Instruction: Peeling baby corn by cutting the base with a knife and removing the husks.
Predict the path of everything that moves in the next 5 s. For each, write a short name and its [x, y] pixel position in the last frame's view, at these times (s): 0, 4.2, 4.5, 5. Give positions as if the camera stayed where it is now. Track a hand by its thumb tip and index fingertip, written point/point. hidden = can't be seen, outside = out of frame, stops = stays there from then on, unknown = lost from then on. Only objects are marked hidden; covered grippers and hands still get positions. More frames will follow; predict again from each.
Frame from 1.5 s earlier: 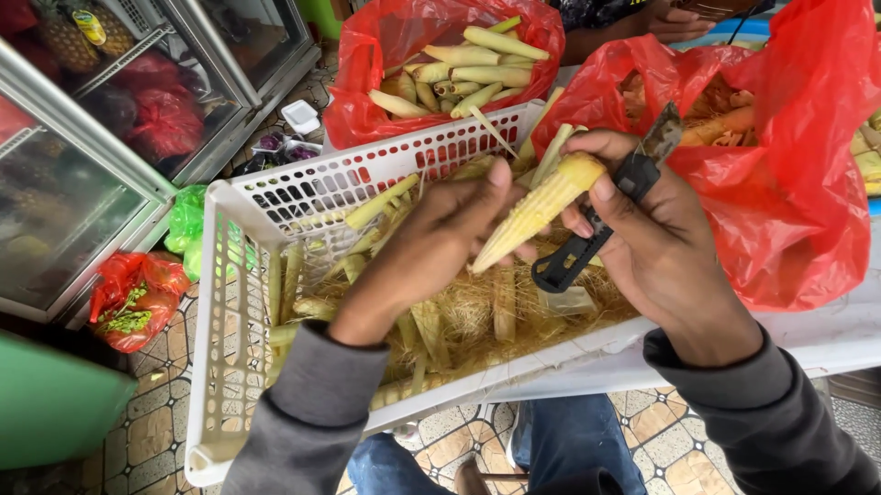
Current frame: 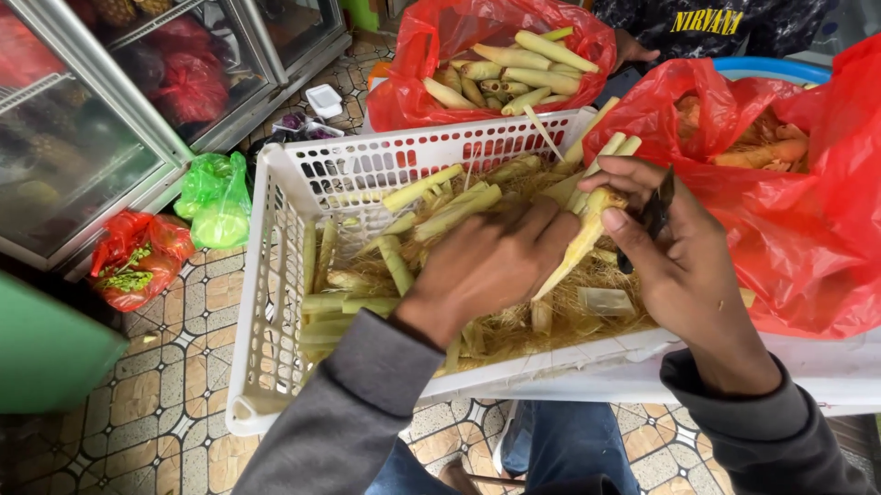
black utility knife: [651, 220] [646, 293] [603, 239] [591, 240]
yellowish husk with corn silk: hidden [362, 197] [433, 214] [432, 209]
left hand: [551, 231]/[556, 231] [370, 154]/[395, 140] [424, 236]/[428, 196] [411, 188]/[415, 152]
right hand: [607, 215]/[605, 167] [622, 237]/[622, 230] [579, 236]/[575, 237] [569, 239]/[584, 230]

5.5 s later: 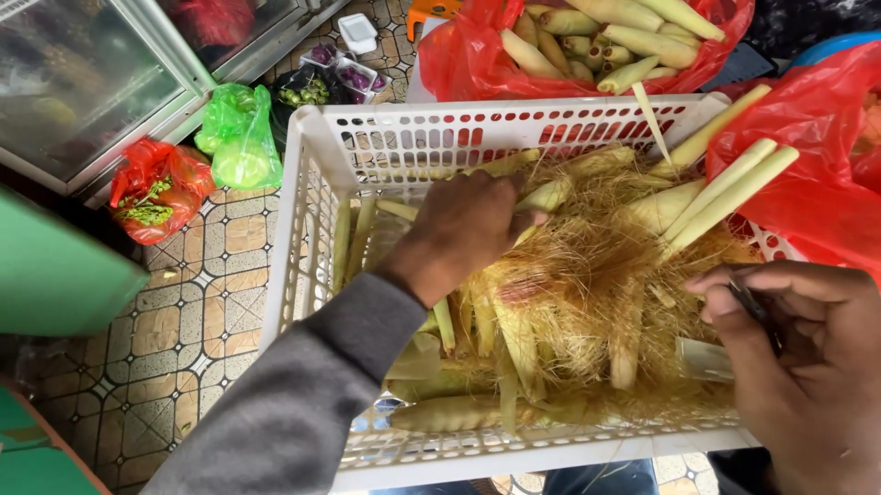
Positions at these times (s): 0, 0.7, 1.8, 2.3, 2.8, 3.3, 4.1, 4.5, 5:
black utility knife: [754, 308] [780, 287] [744, 306] [742, 306] [752, 305] [762, 299] [773, 307] [769, 300] [765, 296]
baby corn ear with green base: [541, 201] [563, 159] [729, 261] [734, 262] [739, 265] [742, 257] [751, 265] [754, 260] [752, 247]
left hand: [547, 213]/[519, 213] [570, 186]/[562, 182] [731, 297]/[729, 221] [737, 299]/[722, 222] [704, 317]/[757, 212] [733, 297]/[750, 199] [748, 330]/[774, 216] [772, 354]/[777, 216] [745, 304]/[755, 186]
right hand: [705, 293]/[721, 287] [740, 286]/[767, 259] [751, 327]/[768, 312] [749, 328]/[772, 316] [753, 325]/[774, 312] [758, 319]/[774, 295] [773, 327]/[793, 306] [772, 318]/[794, 301] [760, 319]/[783, 296]

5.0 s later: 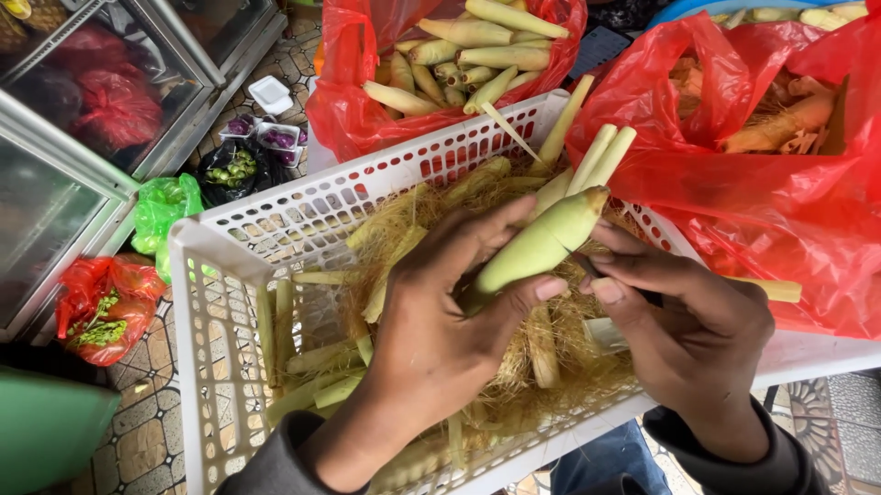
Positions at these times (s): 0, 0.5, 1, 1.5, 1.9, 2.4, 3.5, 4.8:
black utility knife: [595, 271] [615, 279] [612, 255] [603, 268] [605, 268] [613, 276] [596, 270] [639, 273]
baby corn ear with green base: [540, 245] [558, 244] [537, 256] [533, 257] [536, 259] [546, 248] [516, 241] [564, 280]
left hand: [552, 293]/[523, 195] [535, 264]/[556, 211] [505, 247]/[541, 216] [498, 239]/[549, 224] [506, 244]/[557, 237] [525, 265]/[544, 208] [515, 272]/[518, 214] [545, 320]/[553, 253]
right hand: [598, 291]/[606, 267] [597, 286]/[605, 265] [616, 270]/[618, 256] [598, 280]/[601, 261] [595, 280]/[598, 261] [592, 280]/[597, 257] [577, 266]/[566, 234] [575, 270]/[583, 248]

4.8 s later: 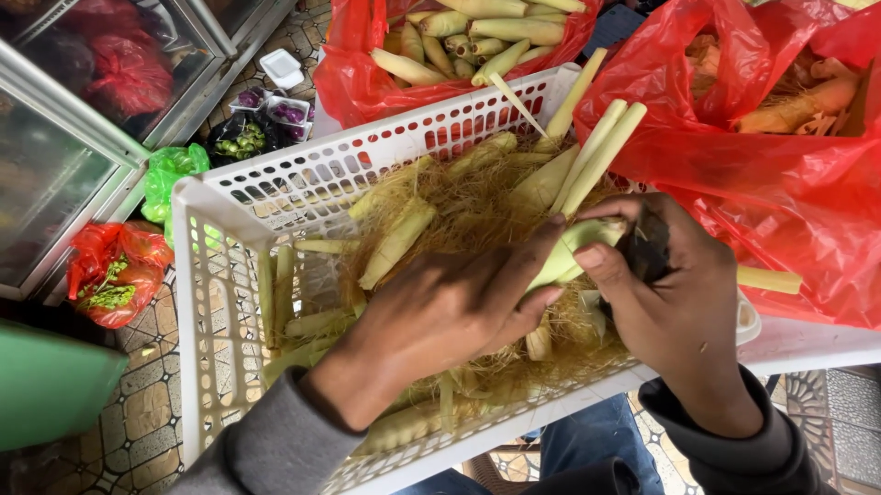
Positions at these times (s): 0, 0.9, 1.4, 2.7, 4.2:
black utility knife: [644, 250] [672, 271] [675, 257] [695, 268] [707, 261]
baby corn ear with green base: [567, 254] [564, 270] [572, 239] [567, 230] [579, 221]
pale green corn husk: hidden [466, 212] [403, 231] [403, 231] hidden
left hand: [545, 295]/[557, 226] [447, 214]/[460, 177] [519, 287]/[511, 291] [534, 280]/[551, 221] [469, 238]/[479, 242]
right hand: [578, 244]/[588, 223] [621, 271]/[626, 234] [628, 229]/[649, 197] [635, 243]/[668, 215] [656, 218]/[675, 217]

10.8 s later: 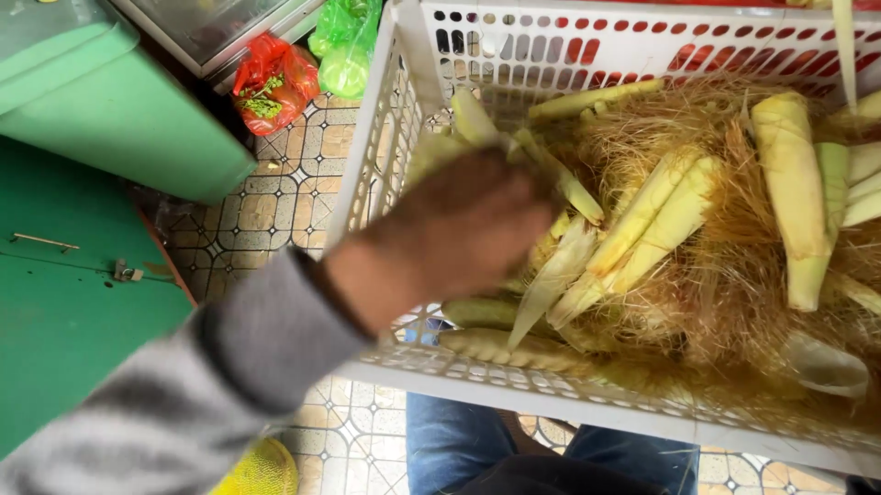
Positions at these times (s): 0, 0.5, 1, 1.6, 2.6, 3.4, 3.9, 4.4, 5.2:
plump baby corn in green husk: [485, 313] [504, 311] [784, 239] outside outside outside outside outside outside
left hand: [502, 208]/[520, 229] [482, 324]/[510, 264] [815, 209]/[810, 190] outside outside outside outside outside outside

